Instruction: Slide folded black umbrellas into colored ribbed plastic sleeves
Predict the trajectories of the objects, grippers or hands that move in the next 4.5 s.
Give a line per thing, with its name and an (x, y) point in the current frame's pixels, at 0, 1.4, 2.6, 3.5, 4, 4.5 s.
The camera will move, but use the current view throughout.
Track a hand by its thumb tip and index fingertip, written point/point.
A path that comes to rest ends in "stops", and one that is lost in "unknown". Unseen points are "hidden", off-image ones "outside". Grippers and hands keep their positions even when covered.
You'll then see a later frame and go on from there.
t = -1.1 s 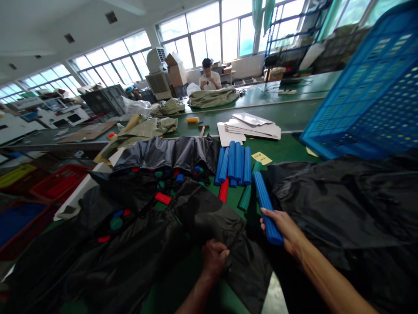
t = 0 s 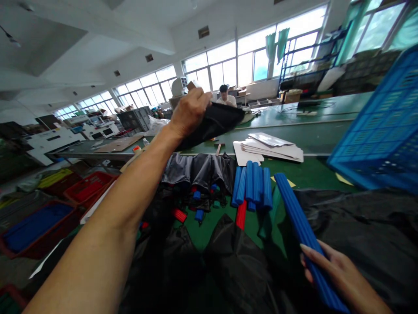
blue ribbed plastic bundle: (306, 240) hidden (195, 180) stops
green ribbed plastic bundle: (270, 214) (270, 214) (267, 209) (200, 173) (199, 178) (199, 178)
black drawstring bag: (212, 122) (208, 163) stops
black drawstring bag: (236, 266) (236, 266) (236, 266) (236, 266) (226, 251) hidden
left hand: (206, 103)/(208, 103) (197, 168)/(199, 171) (197, 168)/(199, 169) stops
right hand: (299, 246)/(302, 253) (203, 178)/(207, 177) (273, 237)/(271, 238) (197, 174)/(199, 177) (236, 217)/(242, 224) unknown

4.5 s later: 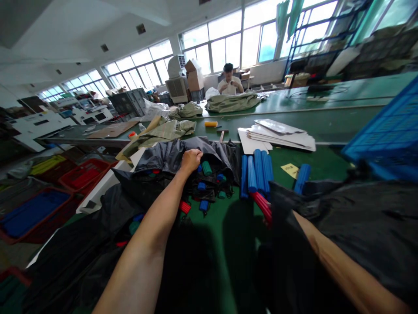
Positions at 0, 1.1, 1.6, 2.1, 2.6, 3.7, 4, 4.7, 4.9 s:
red ribbed plastic bundle: hidden (207, 163) (209, 168) (211, 169) (210, 178) (212, 164) (214, 166) (229, 173) (229, 173)
black drawstring bag: (212, 152) (210, 148) (215, 150) (215, 151) (213, 151) (217, 147) (216, 148) (222, 153) (222, 153)
black drawstring bag: hidden (222, 196) (223, 207) (223, 206) (223, 209) (225, 203) (228, 205) (254, 248) (254, 257)
left hand: (202, 154)/(204, 156) (194, 152)/(196, 154) (206, 150)/(207, 154) (209, 155)/(211, 159) (204, 153)/(206, 156) (211, 152)/(213, 156) (212, 157)/(214, 161) (244, 231)/(242, 214) (257, 258)/(252, 236)

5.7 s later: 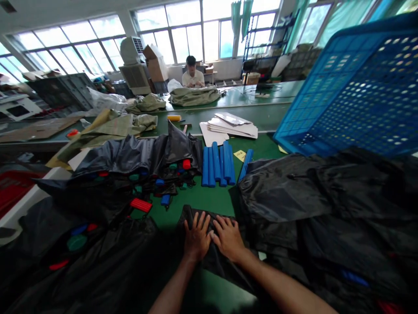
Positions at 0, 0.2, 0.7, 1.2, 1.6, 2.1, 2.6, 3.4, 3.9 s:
black drawstring bag: (216, 244) (214, 243) (218, 243) (219, 262) (219, 262) (219, 262) (219, 262) (219, 262) (218, 271)
black drawstring bag: hidden hidden hidden hidden (279, 219) (276, 216) (239, 231) (194, 215) (165, 209)
folded black fabric bags: hidden hidden hidden outside outside outside outside (349, 195) (363, 193)
left hand: (211, 230)/(211, 216) (211, 230)/(211, 215) (209, 229)/(210, 216) (208, 235)/(211, 223) (256, 216)/(241, 191) (256, 205)/(257, 203) (216, 265)/(218, 264) (171, 219)/(172, 219) (196, 283)/(202, 246)
right hand: (214, 228)/(213, 218) (222, 194)/(224, 193) (215, 209)/(218, 200) (258, 221)/(264, 195) (326, 203)/(315, 195) (391, 204)/outside outside (348, 214)/(368, 229) (338, 214)/(354, 228)

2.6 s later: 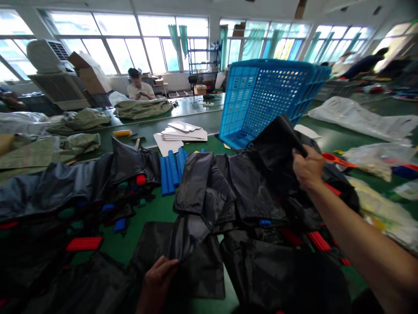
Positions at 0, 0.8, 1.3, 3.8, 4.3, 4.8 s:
black drawstring bag: (196, 225) (148, 228) (115, 237) (115, 237) hidden hidden
black drawstring bag: (195, 183) (195, 183) (195, 183) (186, 189) (125, 224) (137, 228)
folded black fabric bags: (280, 155) (254, 170) (258, 166) (265, 160) (257, 171) (205, 193)
left hand: (176, 266)/(180, 264) (118, 241)/(120, 242) (162, 296)/(164, 255) (168, 205)/(171, 201) (83, 245)/(77, 249) (122, 237)/(119, 240)
right hand: (294, 152)/(294, 146) (257, 182)/(265, 187) (252, 184)/(261, 190) (277, 166)/(274, 163) (272, 170)/(271, 166) (222, 196)/(221, 200)

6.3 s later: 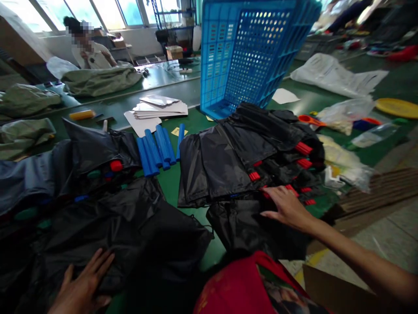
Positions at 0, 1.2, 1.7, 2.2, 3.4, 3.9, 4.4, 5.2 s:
black drawstring bag: (255, 229) (231, 230) hidden hidden hidden hidden hidden hidden
black drawstring bag: hidden hidden (343, 122) (343, 122) (304, 110) (378, 35) (189, 207) (72, 271)
left hand: (101, 286)/(114, 261) (230, 252)/(233, 222) unknown
right hand: (261, 209)/(260, 191) (255, 238)/(246, 233) (280, 157)/(287, 130) (288, 140)/(281, 144) (281, 117)/(285, 110) (368, 50)/(355, 56) (209, 237)/(196, 227) (143, 236)/(134, 213)

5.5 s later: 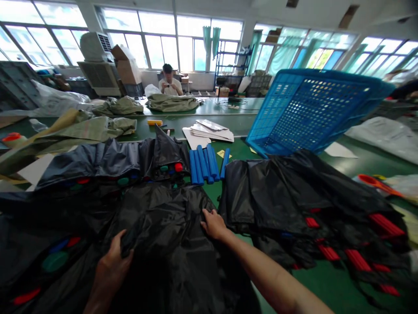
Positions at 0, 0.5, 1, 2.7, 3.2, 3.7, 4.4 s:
left hand: (134, 245)/(127, 231) (179, 239)/(177, 218) (175, 257)/(175, 233) unknown
right hand: (202, 224)/(202, 210) (214, 217)/(214, 203) (220, 219)/(220, 207) unknown

